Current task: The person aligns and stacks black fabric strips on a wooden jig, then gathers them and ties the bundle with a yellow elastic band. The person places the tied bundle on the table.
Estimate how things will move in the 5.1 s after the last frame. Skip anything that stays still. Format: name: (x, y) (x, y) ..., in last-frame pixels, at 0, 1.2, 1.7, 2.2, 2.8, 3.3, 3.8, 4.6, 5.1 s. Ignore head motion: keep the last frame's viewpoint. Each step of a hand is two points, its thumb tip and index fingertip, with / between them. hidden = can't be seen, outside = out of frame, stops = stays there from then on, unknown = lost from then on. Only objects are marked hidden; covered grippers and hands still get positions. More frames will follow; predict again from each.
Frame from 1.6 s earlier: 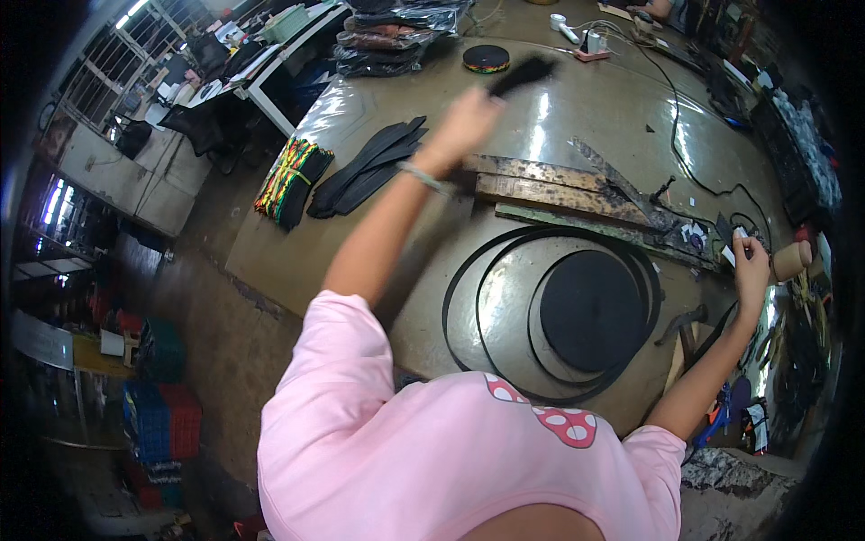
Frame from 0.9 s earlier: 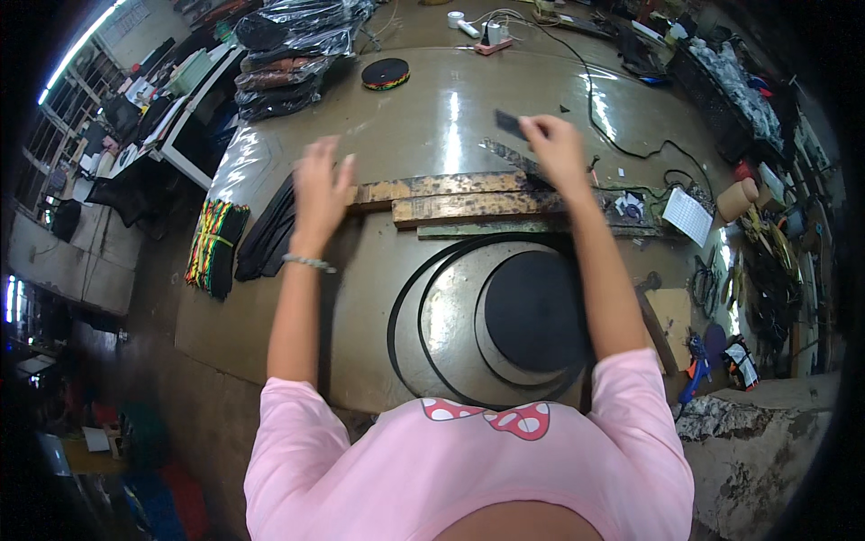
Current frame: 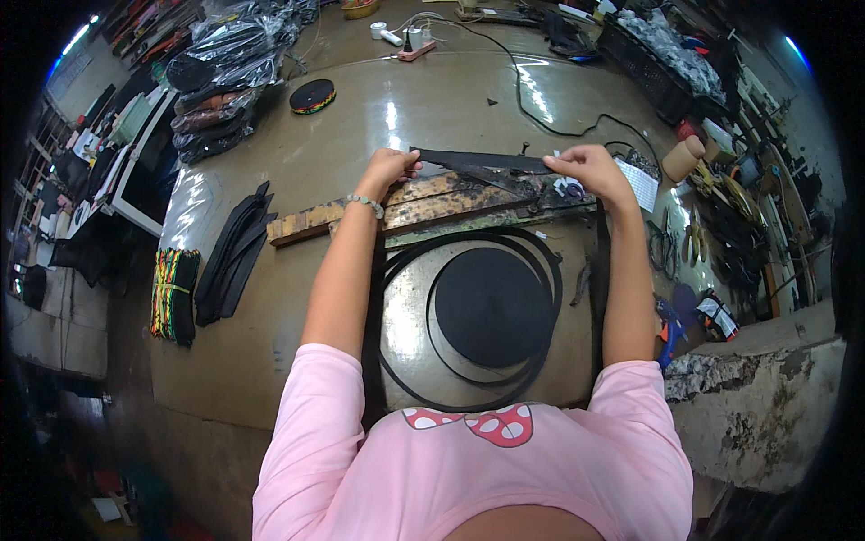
long black webbing strap: (484, 160) (426, 154) (480, 167) (434, 131) (475, 151) (477, 164) (421, 150) (478, 166) (423, 146)
fanned stack of black strips: hidden (443, 171) (470, 175) (449, 177) (463, 175) (464, 173) (437, 179) (463, 178) (439, 181)
left hand: (419, 153)/(417, 163) (416, 150)/(407, 172) (416, 151)/(409, 170) (408, 165)/(411, 160) (414, 150)/(411, 162) (416, 153)/(412, 161) (417, 149)/(415, 161) (416, 153)/(412, 162) (403, 163)/(409, 159)
right hand: (545, 163)/(555, 170) (435, 154)/(447, 154) (550, 191)/(556, 206) (443, 127)/(451, 127) (529, 151)/(546, 159) (559, 187)/(570, 197) (426, 145)/(433, 145) (554, 191)/(556, 202) (435, 140)/(435, 140)

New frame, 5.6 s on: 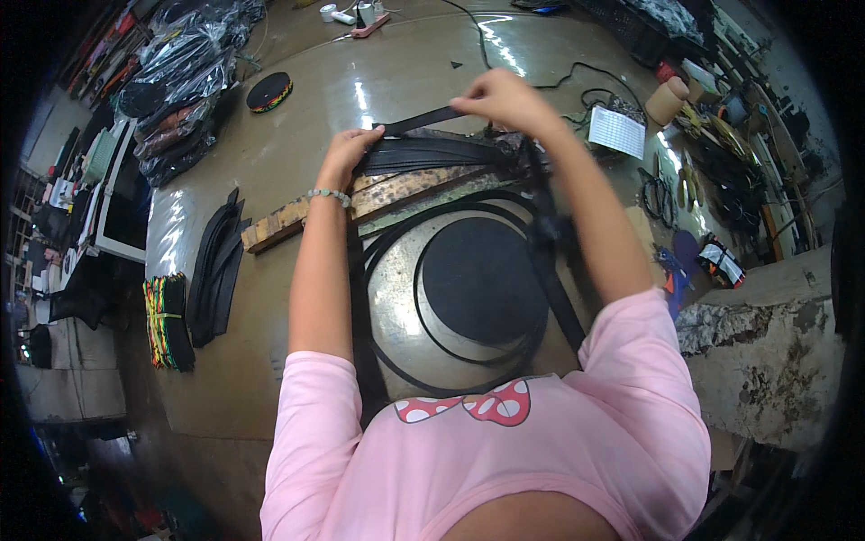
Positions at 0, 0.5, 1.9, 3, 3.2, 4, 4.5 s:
long black webbing strap: (419, 120) (449, 133) (395, 141) (453, 132) (450, 131) (391, 128) (456, 131)
right hand: (455, 108)/(468, 104) (539, 153)/(549, 162) (428, 145)/(434, 142) (529, 143)/(540, 159) (528, 150)/(540, 164) (394, 125)/(409, 118) (536, 128)/(546, 142)

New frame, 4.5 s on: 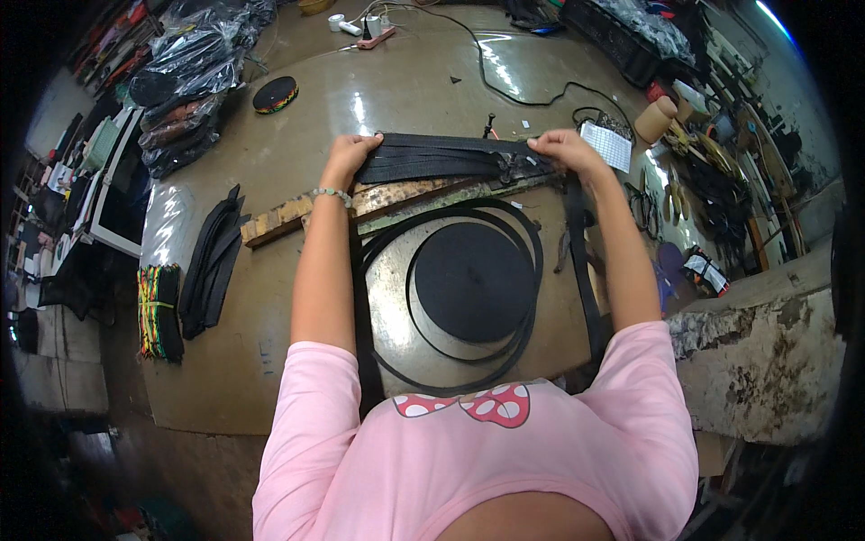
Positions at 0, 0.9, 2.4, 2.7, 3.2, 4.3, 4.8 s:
long black webbing strap: (453, 142) (386, 135) (386, 136) (426, 132) (446, 141) (449, 142) (525, 140)
fanned stack of black strips: (432, 161) (409, 164) (408, 167) (430, 164) stops
right hand: (528, 142)/(537, 155) (396, 133)/(402, 130) (389, 136)/(395, 135) (466, 127)/(481, 131) (526, 161)/(535, 172) (518, 144)/(525, 156) (529, 138)/(543, 143)

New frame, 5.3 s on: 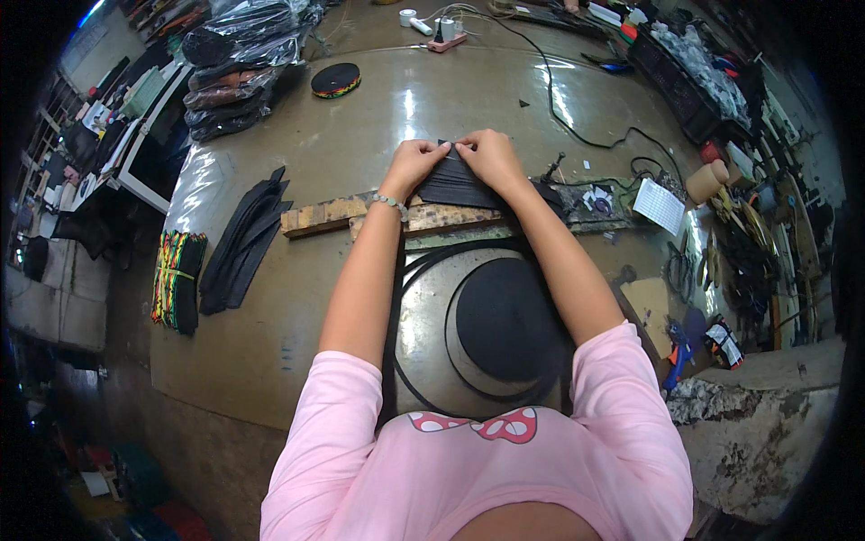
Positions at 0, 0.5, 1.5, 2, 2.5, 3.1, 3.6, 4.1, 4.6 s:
long black webbing strap: (449, 145) (511, 171) (452, 150) (518, 169) (589, 183) (455, 146) (510, 167) (567, 157) (454, 146)
fanned stack of black strips: (466, 185) (486, 186) (467, 186) (491, 185) (491, 181) (475, 182) (493, 184) (488, 182) (468, 184)
right hand: (459, 147)/(465, 143) (580, 191)/(588, 205) (460, 147)/(469, 147) (587, 186)/(595, 201) (595, 184)/(604, 195) (463, 145)/(479, 147) (581, 202)/(587, 217) (579, 160)/(592, 164) (462, 147)/(469, 145)

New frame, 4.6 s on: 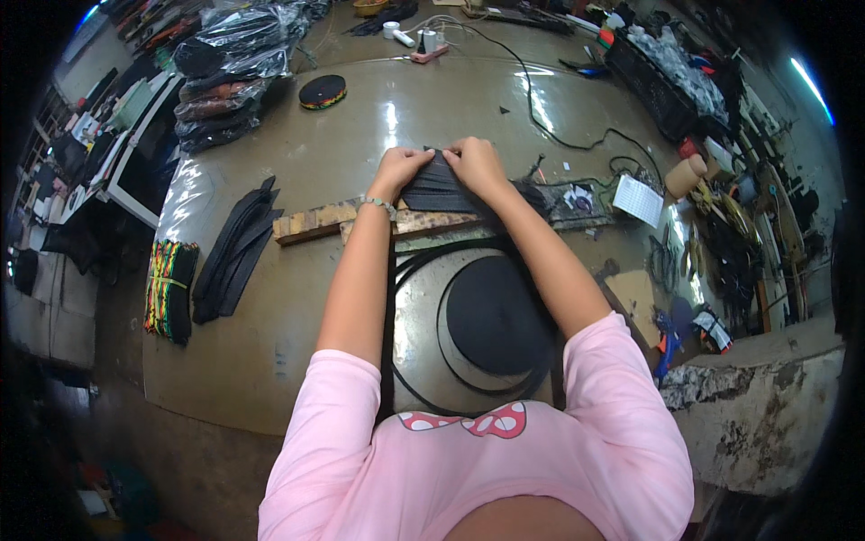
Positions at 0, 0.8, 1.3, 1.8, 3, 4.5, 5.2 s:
long black webbing strap: (438, 153) (491, 172) (438, 148) (478, 157) (437, 156) (435, 156) (493, 173)
fanned stack of black strips: (453, 189) (472, 188) (455, 188) (471, 190) (454, 191) (460, 196) (469, 191)
right hand: (446, 154)/(452, 151) (559, 206)/(567, 218) (450, 142)/(452, 140) (523, 157)/(533, 161) (443, 153)/(450, 151) (441, 154)/(449, 153) (560, 199)/(565, 210)

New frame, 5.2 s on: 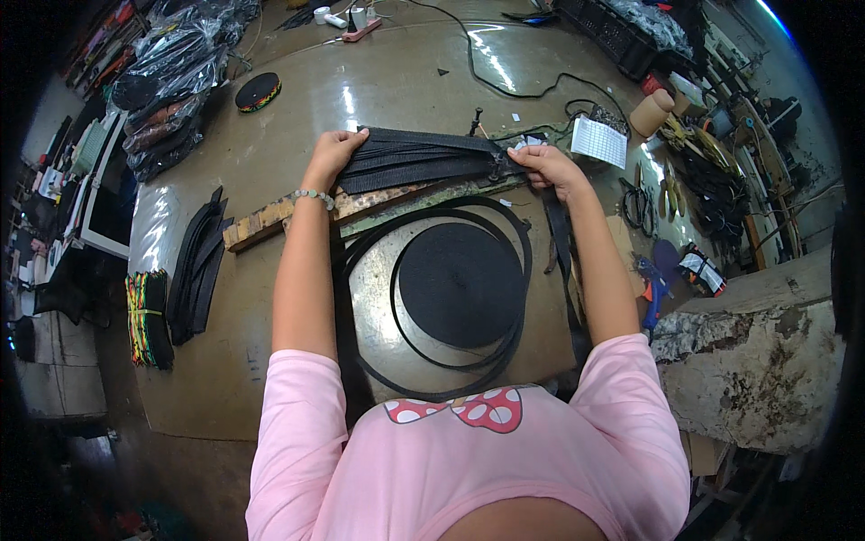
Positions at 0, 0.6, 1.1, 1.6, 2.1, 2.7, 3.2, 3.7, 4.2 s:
long black webbing strap: (435, 138) (372, 122) (382, 130) (431, 140) (379, 112) (417, 125) (433, 138) (368, 129) (415, 124)
fanned stack of black strips: (415, 161) (400, 168) (407, 165) (414, 166) (400, 166) (413, 165) (415, 162) (398, 167) (415, 166)
right hand: (511, 152)/(519, 164) (382, 119)/(384, 117) (400, 123)/(415, 120) (508, 155)/(513, 166) (390, 108)/(399, 106) (464, 117)/(478, 118) (512, 161)/(523, 171) (380, 122)/(384, 120) (462, 113)/(481, 118)

